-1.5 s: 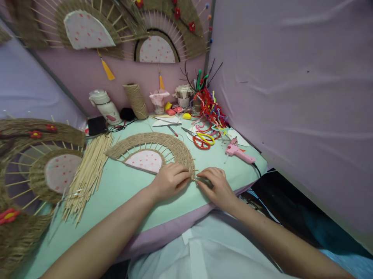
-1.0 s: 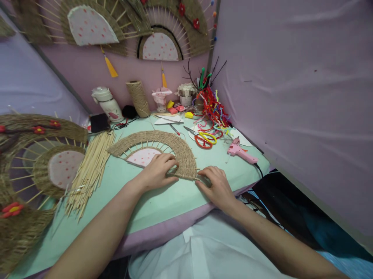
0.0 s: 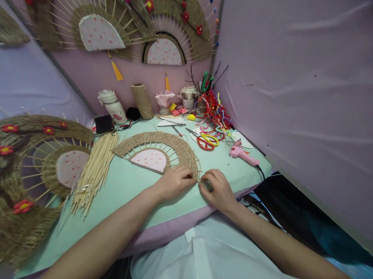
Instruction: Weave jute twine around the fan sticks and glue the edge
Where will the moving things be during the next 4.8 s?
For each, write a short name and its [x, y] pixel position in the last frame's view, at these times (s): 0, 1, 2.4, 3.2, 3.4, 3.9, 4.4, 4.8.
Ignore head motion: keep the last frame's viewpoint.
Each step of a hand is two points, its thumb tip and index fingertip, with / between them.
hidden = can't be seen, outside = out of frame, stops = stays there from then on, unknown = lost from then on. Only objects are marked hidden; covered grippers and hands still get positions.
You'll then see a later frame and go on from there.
left hand: [194, 183]/[196, 182] [195, 181]/[192, 179] [191, 191]/[198, 169] [192, 181]/[199, 173] [192, 181]/[199, 173] [176, 176]/[177, 170] [178, 173]/[176, 175] [176, 170]/[176, 171]

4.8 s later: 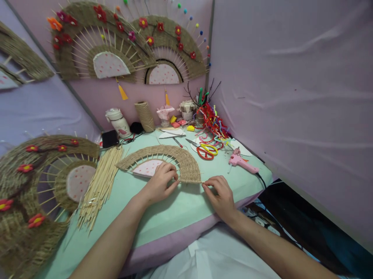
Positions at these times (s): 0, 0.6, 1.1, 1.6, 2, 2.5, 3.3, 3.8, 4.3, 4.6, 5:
left hand: [177, 181]/[177, 181] [177, 183]/[179, 181] [195, 185]/[198, 182] [194, 185]/[199, 182] [195, 186]/[200, 183] [194, 186]/[200, 184] [195, 188]/[200, 185] [194, 187]/[199, 182] stops
right hand: [205, 185]/[204, 186] [207, 184]/[201, 182] [205, 183]/[200, 182] [203, 184]/[202, 182] [203, 184]/[201, 182] [203, 184]/[198, 182] [202, 183]/[198, 183] [203, 182]/[199, 182] [203, 184]/[201, 181] [204, 187]/[203, 187] [225, 171]/[225, 168]

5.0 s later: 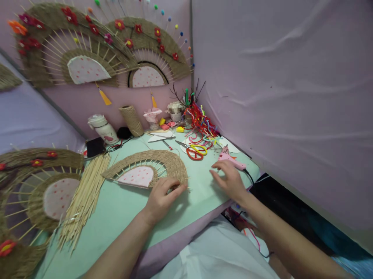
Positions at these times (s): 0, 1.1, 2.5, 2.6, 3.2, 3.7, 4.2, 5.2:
undecorated jute-woven fan: [145, 166] [143, 167] [141, 170] stops
pink hot glue gun: [231, 159] [236, 150] [217, 200] [216, 200] [213, 202] [212, 202] stops
right hand: [213, 172]/[212, 169] [239, 154]/[238, 163] [222, 208]/[228, 218] unknown

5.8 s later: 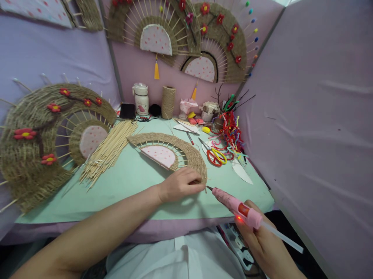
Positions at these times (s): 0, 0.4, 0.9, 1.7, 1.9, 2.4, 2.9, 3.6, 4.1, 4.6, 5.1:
pink hot glue gun: [240, 208] [240, 209] [239, 209] [238, 210] [238, 210] [238, 211] [241, 214] [236, 211] [286, 182] [275, 178] [276, 178]
right hand: [236, 216]/[227, 205] [236, 217]/[228, 212] [236, 216]/[226, 209] [235, 215]/[223, 202] [235, 216]/[223, 203] [234, 216]/[223, 199] [237, 219]/[225, 201] [234, 217]/[229, 219] [281, 183]/[276, 194] [268, 180]/[271, 194] [268, 180]/[271, 195]

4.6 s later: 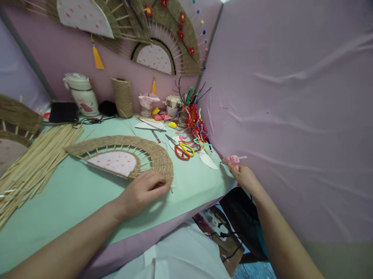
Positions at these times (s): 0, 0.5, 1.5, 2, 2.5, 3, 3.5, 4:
pink hot glue gun: [233, 161] [233, 161] [233, 161] [233, 161] [233, 161] [235, 158] [232, 153] [231, 153]
right hand: [228, 164]/[232, 175] [228, 164]/[232, 176] [228, 164]/[231, 177] [228, 164]/[231, 176] [228, 164]/[232, 176] [230, 161]/[233, 169] [228, 156]/[232, 168] [227, 154]/[231, 166]

